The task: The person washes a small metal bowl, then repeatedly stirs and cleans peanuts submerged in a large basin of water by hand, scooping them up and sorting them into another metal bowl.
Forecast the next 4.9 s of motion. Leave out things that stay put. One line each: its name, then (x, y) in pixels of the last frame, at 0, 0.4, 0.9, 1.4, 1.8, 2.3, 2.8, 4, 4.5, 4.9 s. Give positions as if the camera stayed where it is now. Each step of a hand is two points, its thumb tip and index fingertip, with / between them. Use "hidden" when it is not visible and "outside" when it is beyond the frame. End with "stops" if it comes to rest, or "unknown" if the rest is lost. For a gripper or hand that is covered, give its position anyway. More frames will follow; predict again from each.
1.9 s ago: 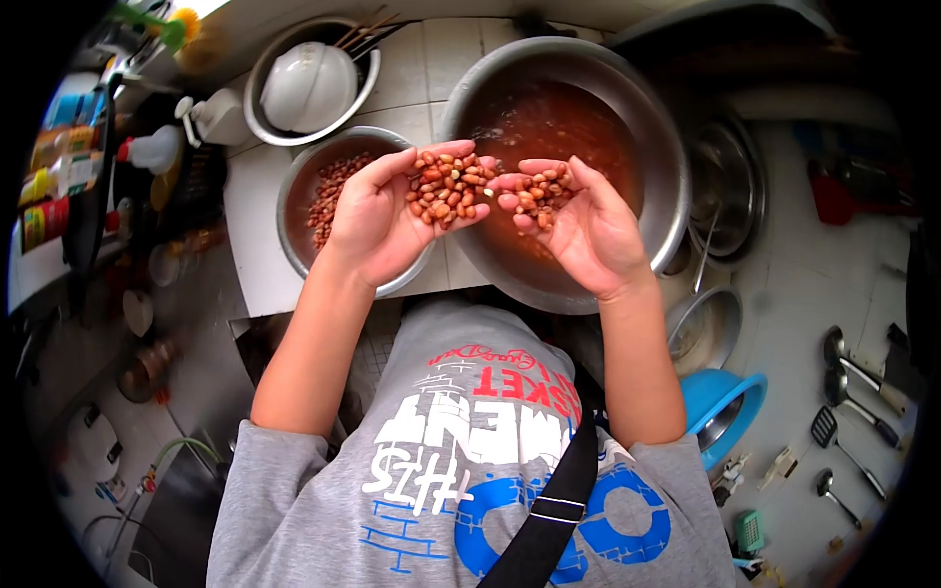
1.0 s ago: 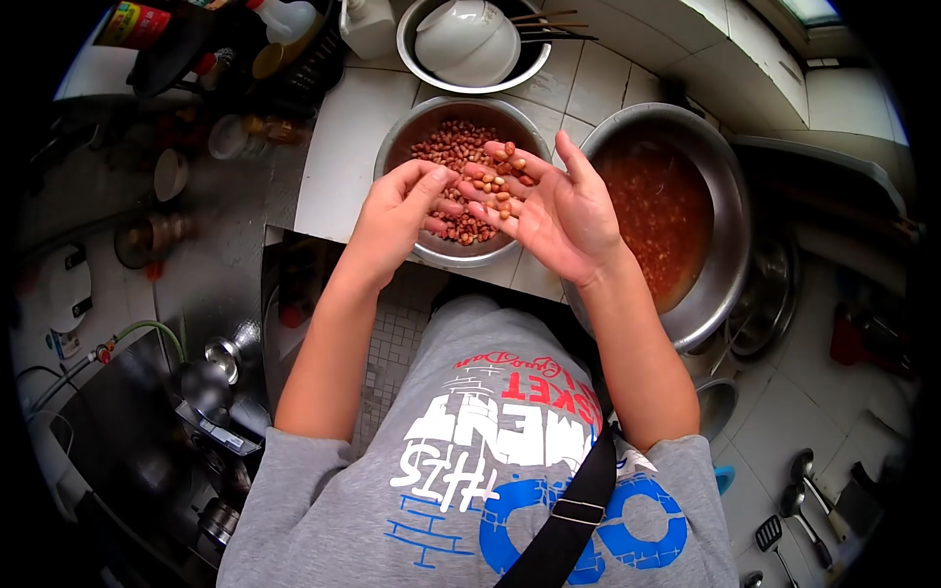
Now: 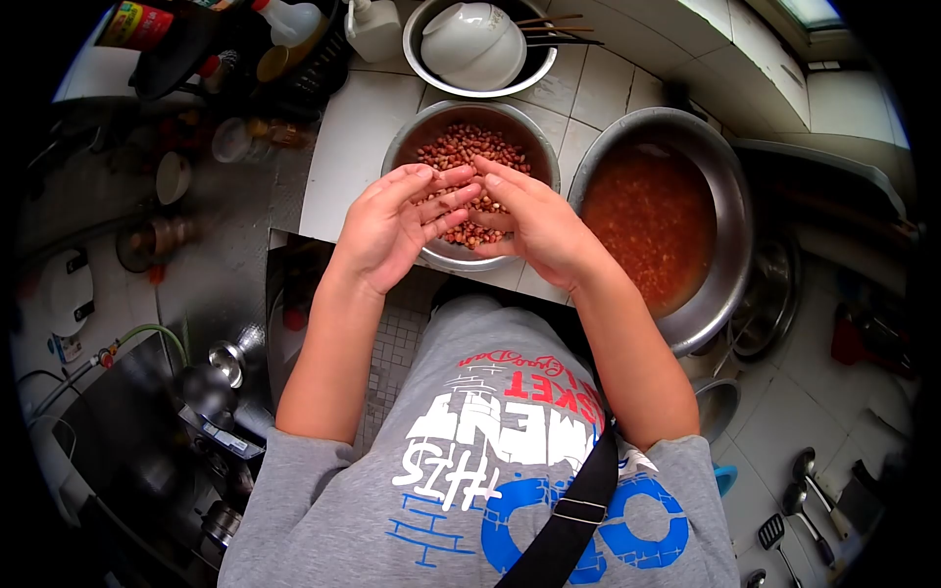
handful of peanuts: hidden hidden hidden hidden hidden hidden hidden (666, 257) (664, 256) (627, 229)
left hand: (422, 168)/(437, 173) (440, 181)/(446, 184) (489, 209)/(501, 191) (587, 266)/(600, 254) (635, 214)/(639, 211) (643, 200)/(639, 168) (625, 238)/(610, 207) (657, 210)/(675, 232) (655, 206)/(672, 229) (598, 175)/(627, 195)
right hand: (494, 169)/(476, 166) (493, 194)/(484, 159) (500, 226)/(503, 212) (624, 297)/(627, 296) (622, 392)/(626, 388) (667, 333)/(673, 322) (659, 252)/(664, 255) (727, 281)/(699, 259) (728, 278)/(698, 255) (709, 231)/(667, 212)

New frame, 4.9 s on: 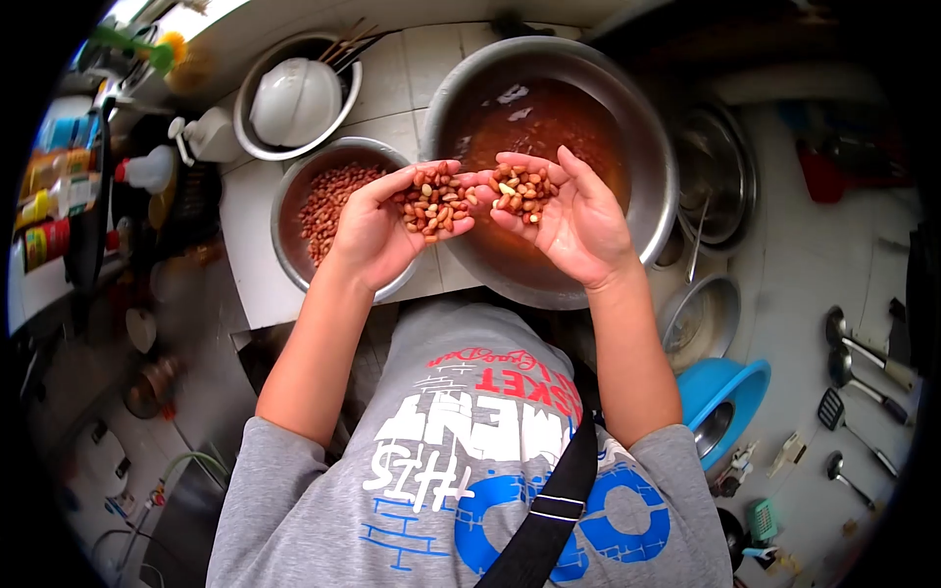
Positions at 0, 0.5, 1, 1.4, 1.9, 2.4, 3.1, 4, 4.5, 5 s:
handful of peanuts: (470, 198) (369, 214) (342, 227) (334, 227) hidden hidden hidden hidden hidden hidden
single pale peanut: hidden hidden hidden hidden hidden hidden (317, 220) (643, 348) (668, 391) hidden
left hand: (412, 165)/(457, 164) (330, 217)/(337, 205) (324, 218)/(328, 215) (308, 217)/(313, 213) (293, 218)/(307, 218) (303, 220)/(316, 226) (286, 234)/(292, 221) (554, 254)/(554, 242) (618, 283)/(607, 276) (565, 196)/(549, 192)
right hand: (568, 147)/(504, 157) (384, 160)/(343, 196) (343, 169)/(313, 208) (333, 169)/(307, 204) (316, 215)/(309, 210) (313, 222)/(308, 212) (321, 212)/(306, 212) (650, 352)/(651, 324) (670, 393)/(675, 377) (637, 370)/(636, 351)

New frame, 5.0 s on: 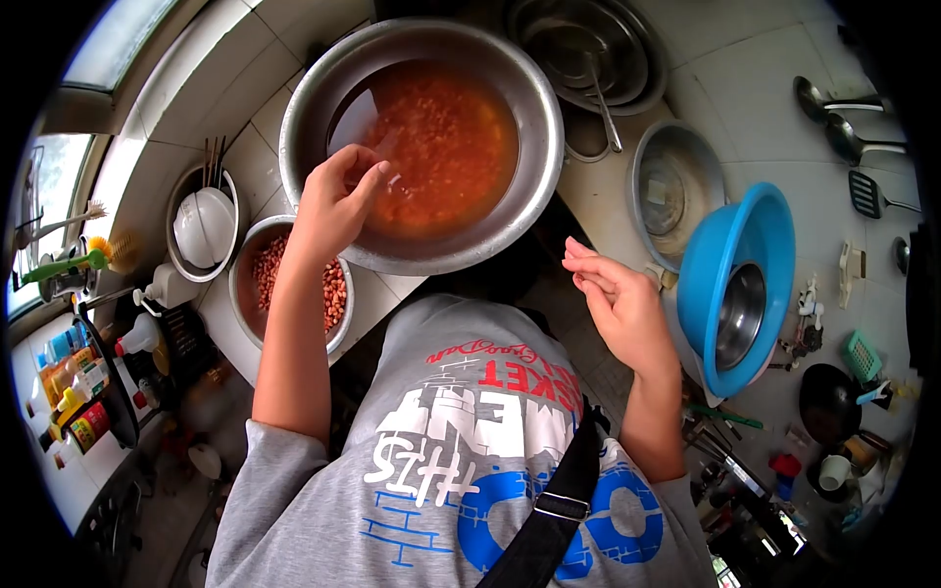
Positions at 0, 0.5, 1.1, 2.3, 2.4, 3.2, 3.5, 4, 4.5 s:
handful of peanuts: hidden hidden hidden hidden hidden (446, 192) (431, 169) (420, 166) (403, 173)
left hand: (385, 165)/(380, 171) (379, 173)/(368, 174) (462, 207)/(463, 205) (407, 122)/(388, 88) (418, 122)/(399, 85) (424, 162)/(439, 165) (379, 151)/(412, 149) (354, 147)/(396, 137) (336, 159)/(379, 144)
right hand: (587, 280)/(572, 260) (571, 275)/(577, 270) (566, 275)/(568, 256) (451, 112)/(446, 88) (432, 109)/(425, 85) (450, 168)/(439, 175) (480, 123)/(446, 141) (483, 113)/(444, 131) (469, 113)/(428, 133)

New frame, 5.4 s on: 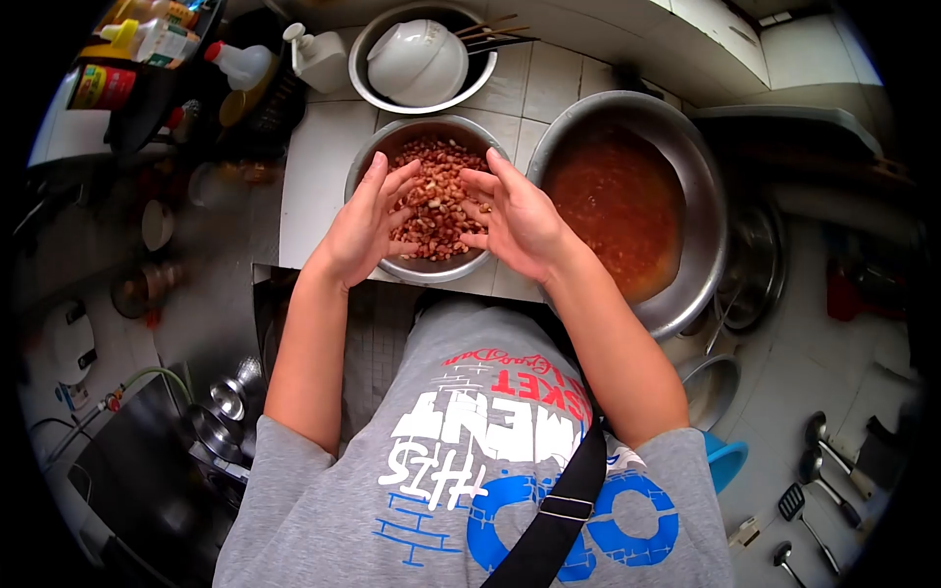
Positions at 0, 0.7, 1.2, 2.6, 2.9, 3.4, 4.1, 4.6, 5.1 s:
handful of peanuts: hidden hidden hidden (647, 256) (641, 255) (581, 221) hidden hidden hidden
left hand: (376, 155)/(417, 168) (359, 127)/(402, 142) (611, 194)/(612, 168) (637, 205)/(658, 230) (633, 202)/(655, 228) (551, 162)/(599, 186) (335, 154)/(394, 156) (330, 141)/(388, 144) (411, 171)/(413, 140)
right hand: (494, 152)/(459, 181) (598, 142)/(570, 146) (645, 223)/(657, 208) unknown

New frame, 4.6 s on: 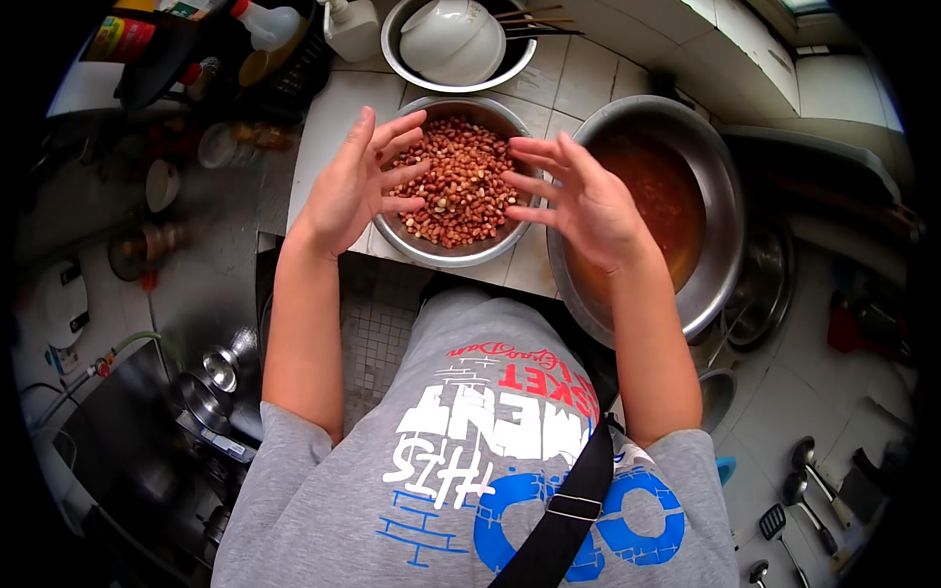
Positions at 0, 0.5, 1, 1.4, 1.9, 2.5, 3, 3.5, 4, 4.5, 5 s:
handful of peanuts: hidden hidden hidden hidden hidden (662, 273) (662, 274) (582, 213) hidden hidden hidden
left hand: (363, 107)/(420, 119) (442, 149)/(444, 118) (623, 163)/(622, 154) (648, 209)/(670, 186) (606, 256)/(615, 226) (662, 218)/(671, 251) (657, 207)/(671, 249) (535, 141)/(576, 179) (425, 121)/(437, 137) (610, 168)/(603, 154) (625, 231)/(629, 207)
right hand: (566, 131)/(515, 145) (672, 175)/(658, 171) (658, 204)/(672, 188) (633, 263)/(635, 239) (640, 261)/(647, 263) (706, 286)/(681, 269) (714, 287)/(685, 268) (646, 204)/(608, 200) (485, 143)/(457, 165) (671, 182)/(669, 176) (649, 245)/(658, 236)

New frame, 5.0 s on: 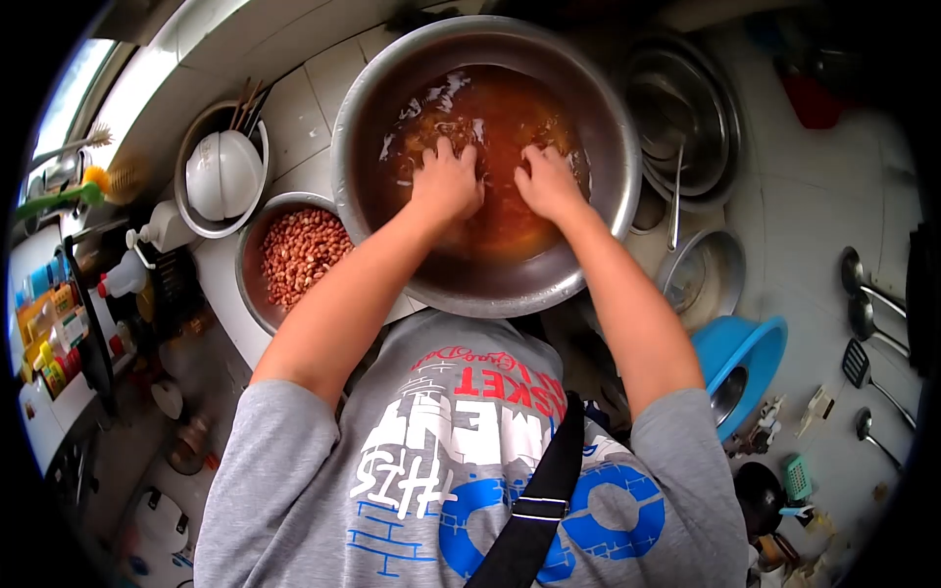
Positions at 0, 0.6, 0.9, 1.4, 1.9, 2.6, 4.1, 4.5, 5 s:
handful of peanuts: hidden (496, 233) (503, 219) (501, 220) (335, 262) hidden hidden hidden hidden
left hand: (477, 184)/(466, 158) (476, 200)/(490, 208) (467, 181)/(493, 190) (460, 181)/(493, 188) (282, 247)/(306, 238) (215, 303)/(249, 277) (486, 245)/(482, 235) (462, 174)/(482, 193) (433, 165)/(490, 191)
right hand: (519, 172)/(526, 154) (523, 209)/(510, 212) (553, 197)/(527, 194) (559, 196)/(529, 194) (366, 225)/(343, 238) (256, 266)/(268, 273) (488, 241)/(486, 248) (548, 201)/(525, 205) (557, 202)/(524, 200)

